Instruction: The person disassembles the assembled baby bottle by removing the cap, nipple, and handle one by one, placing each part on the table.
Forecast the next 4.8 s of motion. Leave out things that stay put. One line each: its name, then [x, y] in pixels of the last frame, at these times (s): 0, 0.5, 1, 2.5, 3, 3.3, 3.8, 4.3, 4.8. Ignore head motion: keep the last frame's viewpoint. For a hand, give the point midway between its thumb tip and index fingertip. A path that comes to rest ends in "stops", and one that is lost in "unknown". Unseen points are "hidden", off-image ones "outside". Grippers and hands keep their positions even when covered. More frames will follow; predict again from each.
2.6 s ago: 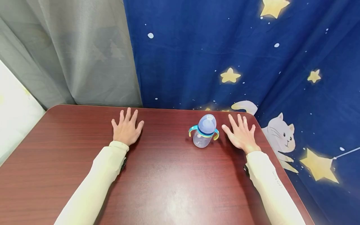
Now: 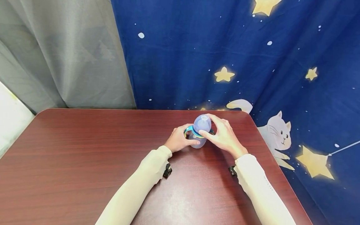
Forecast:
clear baby bottle body: [197, 141] [194, 141] [192, 141] [187, 133] [186, 130] stops
clear dome cap: [202, 123] [201, 123] [199, 122] [198, 123] [190, 141] [189, 147] [185, 153] [183, 156] [183, 158]
blue nipple collar with straw: [201, 128] [199, 128] [197, 127] [189, 117] stops
teal and yellow handle ring: [198, 134] [195, 133] [194, 133] [185, 124] [187, 123] stops
left hand: [195, 135] [194, 135] [191, 135] [185, 128] [182, 125] stops
right hand: [199, 124] [199, 123] [197, 122] [194, 125] [187, 141] [185, 147] [182, 154] [180, 157] [180, 159]

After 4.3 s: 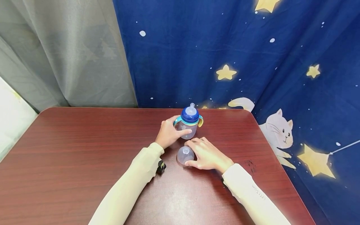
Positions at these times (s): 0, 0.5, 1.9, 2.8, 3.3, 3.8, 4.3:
right hand: [182, 156] [182, 157] [189, 131] [188, 114] [189, 114] [189, 115] [188, 111]

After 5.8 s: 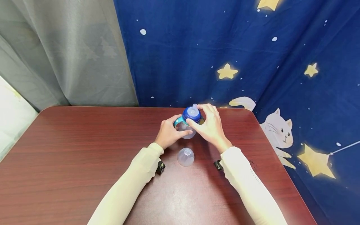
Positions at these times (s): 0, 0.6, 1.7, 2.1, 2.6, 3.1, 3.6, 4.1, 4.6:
blue nipple collar with straw: [192, 114] [192, 114] [193, 112] [192, 114] [193, 112] [194, 108] [196, 103] [200, 97] [207, 91]
right hand: [188, 114] [189, 114] [188, 112] [188, 113] [188, 111] [189, 106] [191, 100] [196, 95] [202, 89]

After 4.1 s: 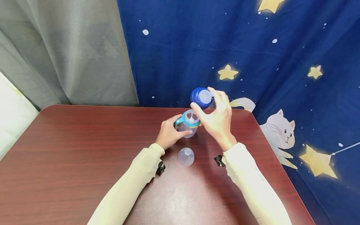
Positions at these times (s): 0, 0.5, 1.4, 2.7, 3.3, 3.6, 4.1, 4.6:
blue nipple collar with straw: [201, 97] [208, 91] [210, 101] [198, 124] [200, 127] [201, 128] [201, 131] [201, 135]
right hand: [197, 95] [203, 89] [204, 99] [194, 124] [195, 127] [196, 128] [197, 131] [196, 136]

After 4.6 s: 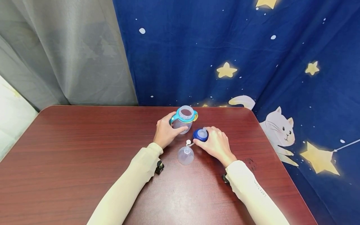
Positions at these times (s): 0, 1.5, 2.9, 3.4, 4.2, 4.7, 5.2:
blue nipple collar with straw: [201, 135] [201, 142] stops
teal and yellow handle ring: [186, 116] [186, 116] [189, 119] [190, 115] [188, 120] [187, 130] [181, 141]
right hand: [196, 136] [197, 142] [186, 119] [187, 115] [185, 121] [184, 132] [178, 143]

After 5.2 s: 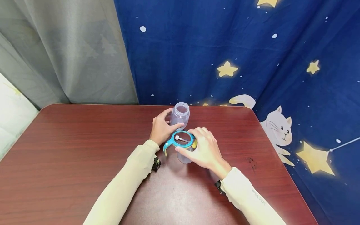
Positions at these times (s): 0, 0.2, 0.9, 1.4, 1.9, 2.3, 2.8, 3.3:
clear baby bottle body: [180, 116] [178, 116] [173, 115] [171, 114] [170, 113] [170, 113] [169, 113] [165, 115]
teal and yellow handle ring: [182, 140] [177, 140] [170, 141] stops
left hand: [176, 116] [174, 116] [168, 115] [167, 113] [167, 112] [166, 112] [166, 112] [162, 114]
right hand: [178, 142] [175, 143] [168, 142] [167, 141] [166, 138] [161, 138] [162, 139] [173, 117]

